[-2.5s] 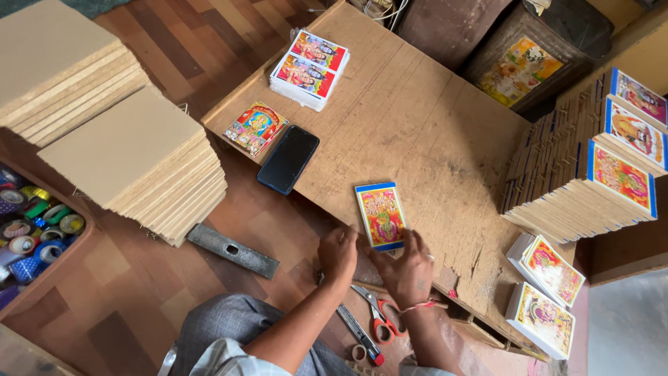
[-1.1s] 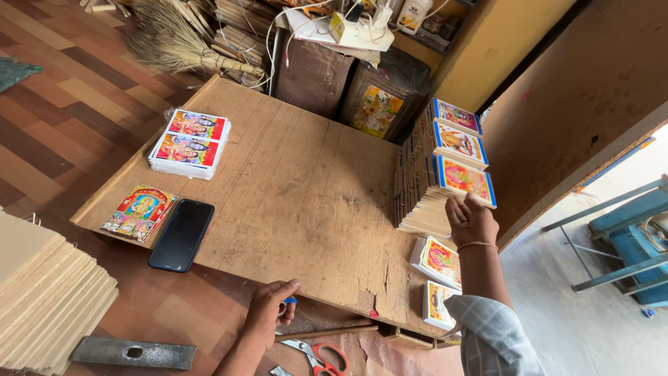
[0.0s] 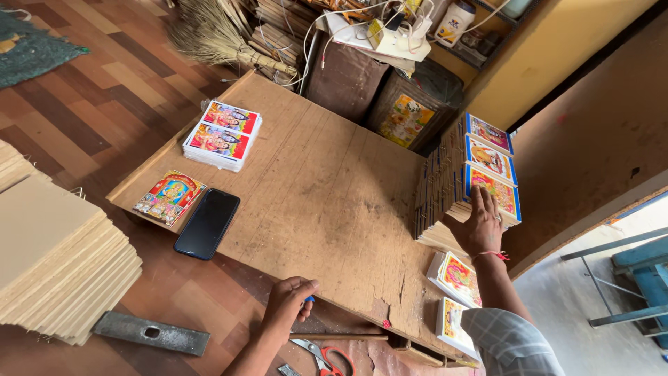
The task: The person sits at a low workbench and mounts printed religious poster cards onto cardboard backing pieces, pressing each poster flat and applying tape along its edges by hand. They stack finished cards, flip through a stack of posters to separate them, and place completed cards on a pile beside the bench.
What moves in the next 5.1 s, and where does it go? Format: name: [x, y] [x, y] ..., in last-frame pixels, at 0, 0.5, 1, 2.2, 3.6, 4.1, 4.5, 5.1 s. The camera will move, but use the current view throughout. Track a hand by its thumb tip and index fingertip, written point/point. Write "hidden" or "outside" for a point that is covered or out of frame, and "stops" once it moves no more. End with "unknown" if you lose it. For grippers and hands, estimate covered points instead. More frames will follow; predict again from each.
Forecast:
small blue tape roll: [309, 299] [172, 274] [102, 305] [434, 291] [286, 289] [270, 261] stops
stack of red and yellow deity posters: [455, 277] [455, 277] [455, 277] [472, 288] [392, 326] [377, 325] [327, 340] [331, 341]
left hand: [316, 282]/[314, 294] [157, 270]/[151, 259] [91, 304]/[85, 306] [464, 278]/[455, 290] [292, 296]/[292, 269] [341, 305]/[323, 287] [304, 308]/[329, 309] [310, 303]/[338, 311]
right hand: [440, 216]/[477, 179] [339, 323]/[348, 299] [351, 326]/[356, 308] [492, 280]/[484, 287] [413, 340]/[406, 333] [394, 346]/[389, 330] [350, 342]/[340, 344] [350, 345]/[339, 337]

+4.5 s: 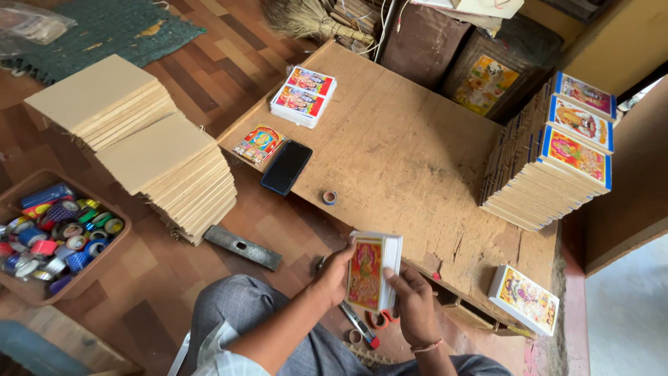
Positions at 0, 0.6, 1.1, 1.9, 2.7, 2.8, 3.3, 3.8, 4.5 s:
left hand: [354, 237]/[376, 242] [360, 236]/[385, 247] [359, 238]/[387, 251] [358, 238]/[379, 247] [357, 240]/[376, 246] stops

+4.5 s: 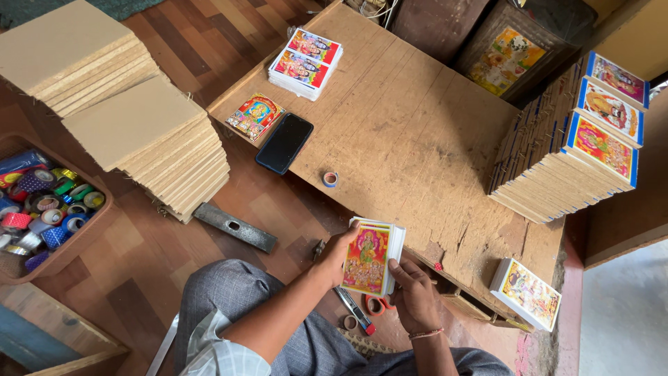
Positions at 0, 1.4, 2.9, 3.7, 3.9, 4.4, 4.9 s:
stack of red and yellow deity posters: [371, 258] [391, 258] [388, 253] [386, 253] [386, 252] [388, 253] [393, 252]
left hand: [357, 221]/[376, 232] [375, 240]/[379, 237] [363, 238]/[369, 228] stops
right hand: [394, 262]/[384, 261] [407, 263]/[405, 256] [415, 266]/[414, 258] [416, 263]/[411, 253] [415, 263]/[411, 253] [410, 267]/[410, 257] [423, 267]/[427, 258]

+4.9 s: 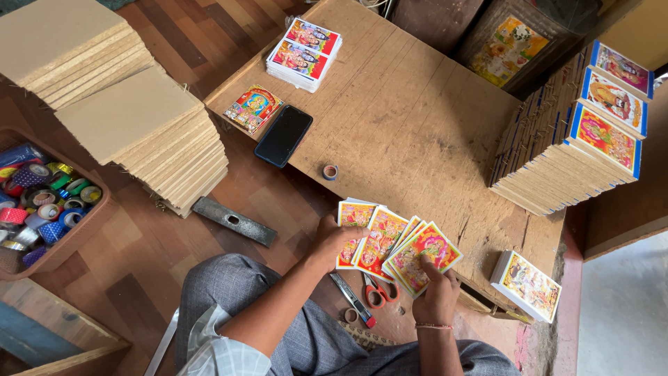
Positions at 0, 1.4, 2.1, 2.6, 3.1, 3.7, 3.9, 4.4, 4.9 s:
stack of red and yellow deity posters: [395, 245] [388, 248] [385, 252] [389, 249] [374, 256] [371, 254] [365, 260] [386, 267] [429, 241]
left hand: [366, 230]/[369, 221] [364, 228]/[370, 225] [367, 233]/[375, 231] [353, 219]/[365, 218] [369, 233]/[379, 235] [368, 234]/[372, 229] [367, 229]/[368, 223] [377, 243]/[378, 235] [412, 233]/[407, 227]
right hand: [425, 259]/[428, 251] [412, 256]/[409, 248] [409, 259]/[404, 248] [432, 268]/[433, 253] [406, 260]/[390, 251] [368, 266]/[368, 260] [366, 273]/[365, 265] [398, 257]/[398, 256] [483, 278]/[480, 275]

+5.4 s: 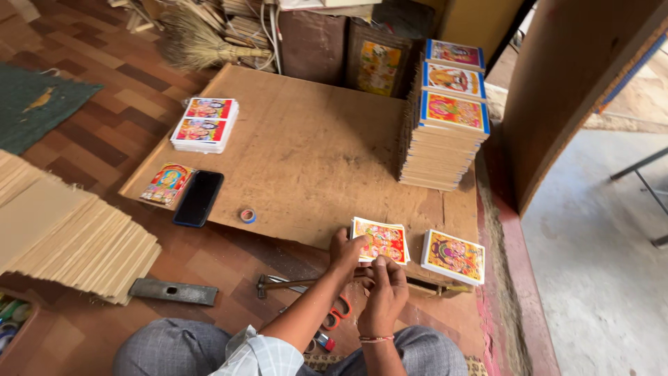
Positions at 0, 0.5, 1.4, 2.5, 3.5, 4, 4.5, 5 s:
stack of red and yellow deity posters: [379, 241] [364, 226] [374, 244] stops
stack of yellow and purple deity posters: [454, 256] [454, 256] [452, 257] [438, 255] [452, 257] [455, 256] stops
left hand: [367, 232]/[364, 231] [355, 225]/[348, 224] [449, 253]/[429, 242] [430, 274]/[424, 261] [434, 298]/[431, 260] [432, 287]/[439, 251] [437, 298]/[434, 254] [441, 289]/[434, 244]
right hand: [382, 260]/[379, 258] [394, 259]/[392, 258] [478, 246]/[470, 254] [448, 275]/[443, 284] [475, 273]/[479, 270] [477, 272]/[477, 271] [477, 272]/[481, 269] [485, 275]/[494, 273]

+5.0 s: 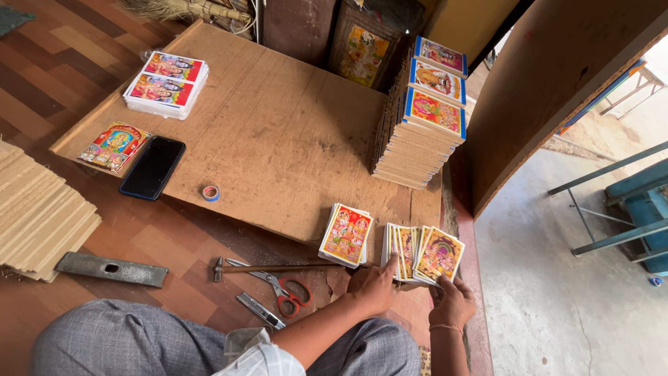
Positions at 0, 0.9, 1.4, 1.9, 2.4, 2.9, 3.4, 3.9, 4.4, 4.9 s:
stack of yellow and purple deity posters: [426, 255] [426, 259] [428, 261] [439, 263] [427, 270] [416, 258] [415, 276] [430, 281] [387, 270] [384, 272]
left hand: [406, 284]/[404, 240] [394, 292]/[396, 252] [387, 289]/[385, 253] [408, 278]/[397, 252] [421, 277]/[424, 260] [384, 258]/[384, 268] [399, 275]/[395, 276] [422, 285]/[425, 277] [369, 268]/[377, 264] [363, 269]/[370, 262]
right hand: [446, 272]/[453, 271] [445, 275]/[442, 274] [452, 280]/[449, 272] [469, 292]/[467, 277] [439, 290]/[433, 277] [425, 256]/[424, 252] [424, 282]/[417, 276] [446, 292]/[431, 275] [404, 277]/[393, 260] [402, 279]/[388, 261]

